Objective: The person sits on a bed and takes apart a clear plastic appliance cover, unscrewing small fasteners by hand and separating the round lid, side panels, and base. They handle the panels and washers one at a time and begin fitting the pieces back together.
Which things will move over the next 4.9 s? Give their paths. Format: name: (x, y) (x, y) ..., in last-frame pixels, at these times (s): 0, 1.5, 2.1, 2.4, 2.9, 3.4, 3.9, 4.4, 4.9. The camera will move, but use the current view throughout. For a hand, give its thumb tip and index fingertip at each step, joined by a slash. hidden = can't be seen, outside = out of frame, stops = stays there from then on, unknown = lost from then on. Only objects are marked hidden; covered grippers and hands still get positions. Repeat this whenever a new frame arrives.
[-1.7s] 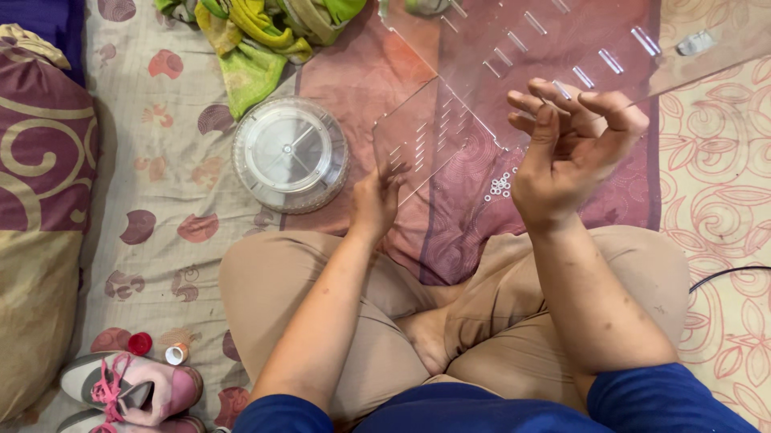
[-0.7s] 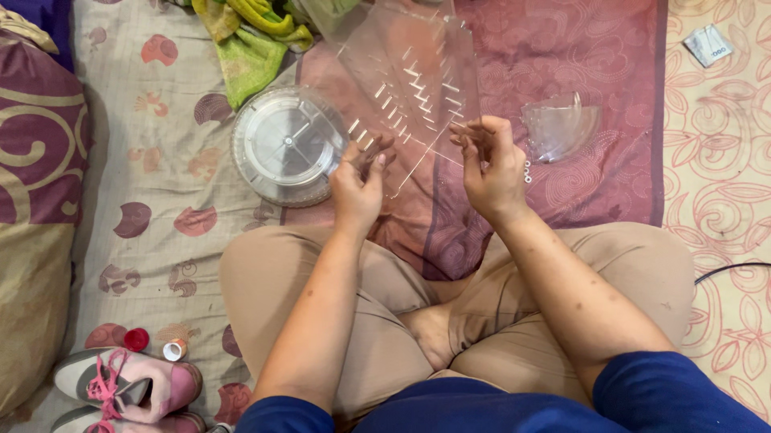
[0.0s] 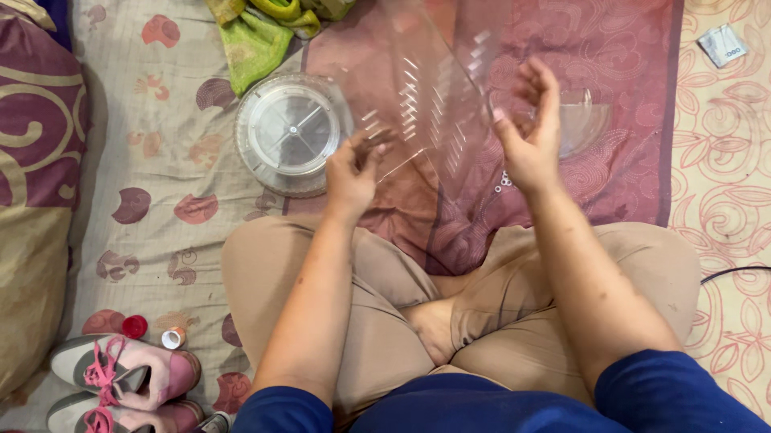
clear round turntable tray: (295, 132) (295, 132) (303, 134) (298, 126) (224, 100) (267, 95) (248, 95) (512, 100) (552, 61)
interlocked clear slotted panels: (428, 106) (459, 110) (472, 103) (479, 100) (453, 127) (443, 136) (448, 160) (448, 160) (429, 148)
left hand: (382, 149)/(384, 132) (332, 151)/(324, 129) (334, 151)/(330, 120) (338, 148)/(313, 110) (235, 130)/(201, 120) (256, 141)/(225, 121) (275, 157)/(204, 106) (460, 207)/(479, 194) (409, 196)/(400, 179)
right hand: (500, 117)/(534, 73) (502, 110)/(513, 106) (521, 101)/(535, 99) (529, 98)/(541, 98) (488, 118)/(502, 116) (478, 136)/(481, 129) (579, 79)/(580, 56) (574, 131)/(544, 76) (634, 98)/(599, 48)

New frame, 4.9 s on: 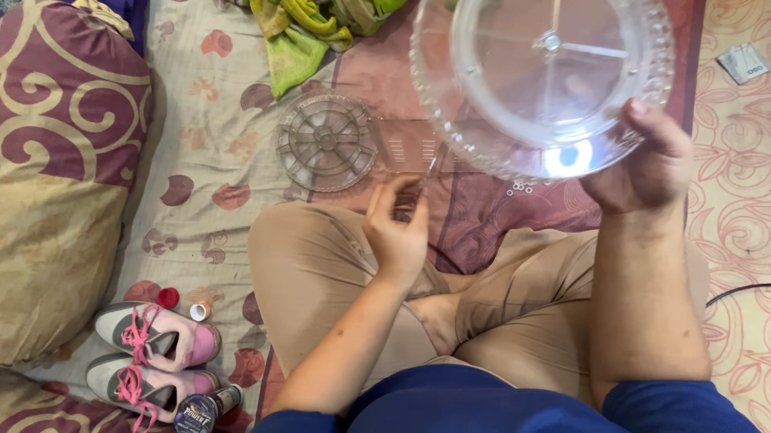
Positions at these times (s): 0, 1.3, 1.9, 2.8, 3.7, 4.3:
clear round turntable tray: (543, 58) (503, 105) (463, 115) (459, 116) (462, 119) (464, 122)
interlocked clear slotted panels: (440, 144) (446, 150) (447, 152) (453, 151) stops
left hand: (423, 193)/(414, 176) (465, 207)/(436, 147) (395, 189)/(402, 162) (390, 177)/(400, 153) (380, 161)/(360, 127) (376, 137)/(380, 114)
right hand: (637, 103)/(605, 58) (594, 136)/(565, 122) (549, 156)/(527, 148) (539, 159)/(524, 154) (540, 166)/(510, 147) (544, 167)/(524, 157)

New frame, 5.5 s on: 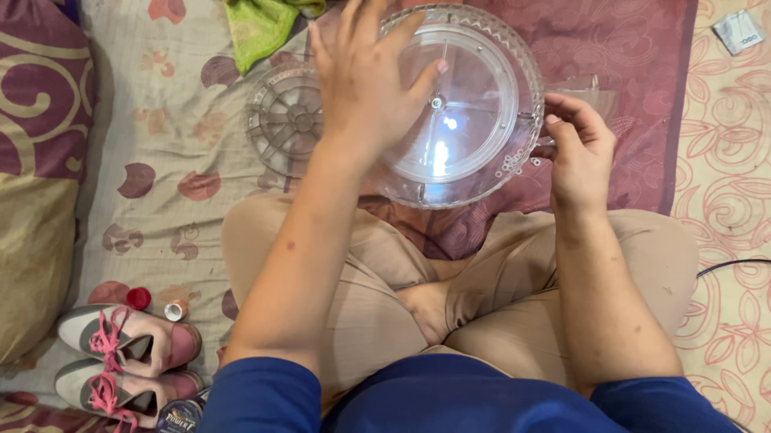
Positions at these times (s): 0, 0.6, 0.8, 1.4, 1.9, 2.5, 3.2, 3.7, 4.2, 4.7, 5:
clear round turntable tray: (440, 106) (437, 125) (438, 144) (455, 161) (460, 162) (465, 172) (448, 171) (451, 166) (446, 158) (445, 148) (445, 129)
interlocked clear slotted panels: (440, 130) (431, 144) (433, 159) (453, 169) (458, 171) (464, 175) (449, 173) (451, 170) (447, 164) (447, 155) (445, 143)
small white ring washer: hidden hidden hidden hidden (474, 73) (471, 83) (465, 80) (469, 72) (465, 62) (462, 46) (451, 35)
left hand: (443, 67)/(420, 10) (456, 106)/(424, 31) (461, 126)/(417, 44) (479, 146)/(431, 56) (484, 145)/(434, 44) (465, 90)/(451, 57) (457, 79)/(457, 59) (457, 71)/(452, 60) (457, 64)/(445, 54) (452, 55)/(439, 46) (444, 32)/(422, 18)
right hand: (555, 117)/(546, 96) (541, 147)/(544, 140) (540, 141)/(539, 140) (555, 62)/(564, 55) (478, 74)/(488, 67) (479, 81)/(493, 66) (470, 76)/(484, 47) (481, 70)/(491, 39) (472, 59)/(486, 43) (459, 43)/(479, 21) (553, 10)/(549, 16)

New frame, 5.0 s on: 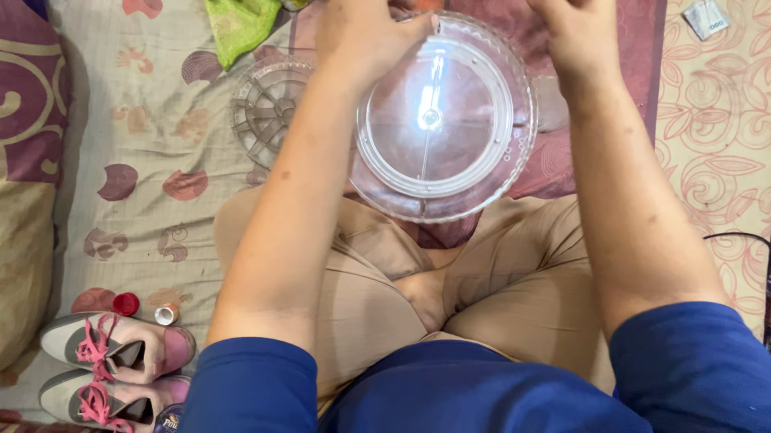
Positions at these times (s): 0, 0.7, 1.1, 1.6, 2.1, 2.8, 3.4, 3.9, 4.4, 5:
clear round turntable tray: (434, 118) (437, 104) stops
left hand: (430, 21)/(407, 8) (330, 175)/(294, 151) (429, 209)/(421, 192) (423, 205)/(353, 175) (426, 206)/(367, 174) (426, 203)/(360, 173) (390, 208)/(345, 166) (465, 205)/(455, 149) (469, 200)/(459, 154) (315, 120)/(322, 103)
right hand: outside/(530, 4) (502, 137)/(501, 127) (509, 127)/(519, 115) (539, 108)/(538, 102) (583, 84)/(594, 73) (460, 202)/(444, 186) (475, 194)/(459, 183) (523, 133)/(519, 101) (528, 127)/(529, 104) (531, 120)/(520, 107)

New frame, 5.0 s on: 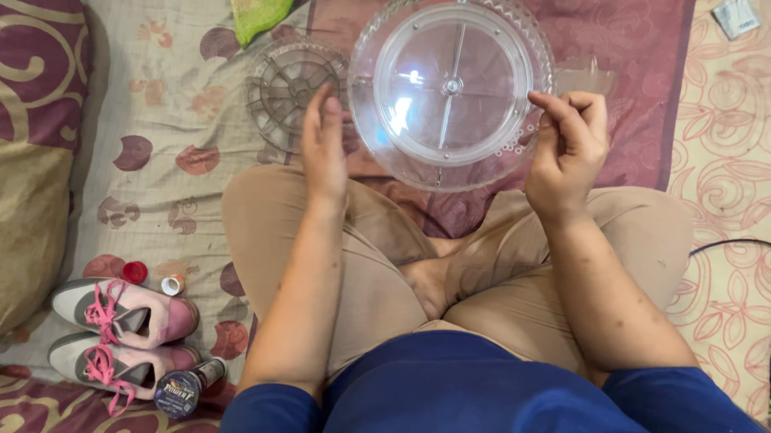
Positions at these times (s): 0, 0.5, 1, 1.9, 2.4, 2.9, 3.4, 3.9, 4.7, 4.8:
left hand: (328, 102)/(336, 86) (351, 94)/(352, 74) (393, 152)/(390, 127) (434, 169)/(425, 141) (442, 173)/(441, 127) (439, 167)/(439, 131) (436, 156)/(439, 122) (435, 155)/(441, 120) (440, 168)/(443, 110) (438, 163)/(439, 103)
right hand: (546, 112)/(536, 97) (549, 110)/(535, 98) (492, 152)/(502, 137) (452, 176)/(455, 147) (454, 171)/(456, 145) (457, 165)/(464, 142) (454, 154)/(472, 128) (454, 158)/(489, 118) (456, 171)/(531, 50) (460, 177)/(533, 59)

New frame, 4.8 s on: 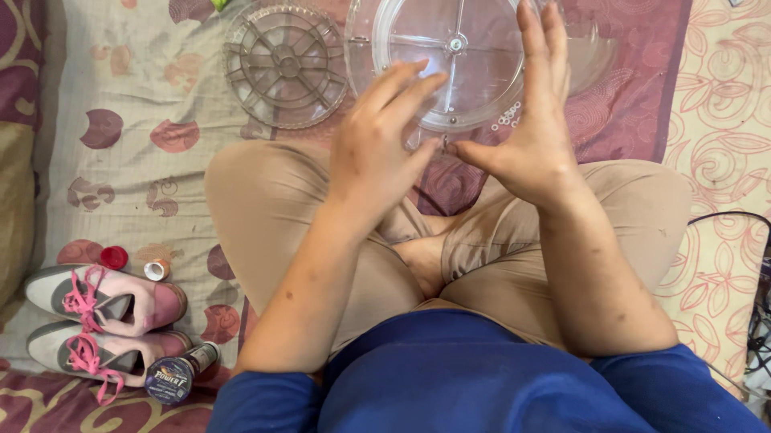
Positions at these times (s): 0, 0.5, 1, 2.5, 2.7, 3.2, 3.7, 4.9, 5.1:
clear round turntable tray: (455, 48) (449, 44) (448, 29) (456, 42) (462, 45) (463, 47) (465, 49) stops
small white ring washer: (445, 144) (372, 37) stops
left hand: (434, 137)/(436, 71) (438, 171)/(411, 138) (369, 118)/(378, 93) (374, 78)/(354, 45) (378, 91)/(355, 67) (415, 132)/(411, 92) (436, 151)/(434, 83) (450, 158)/(446, 75) (449, 157)/(448, 75)
right hand: (456, 152)/(538, 23) (494, 91)/(495, 58) (470, 132)/(466, 120) (532, 83)/(540, 83) (569, 71)/(572, 72) (465, 153)/(468, 140) (469, 153)/(472, 145) (468, 159)/(466, 100) (466, 156)/(468, 101)

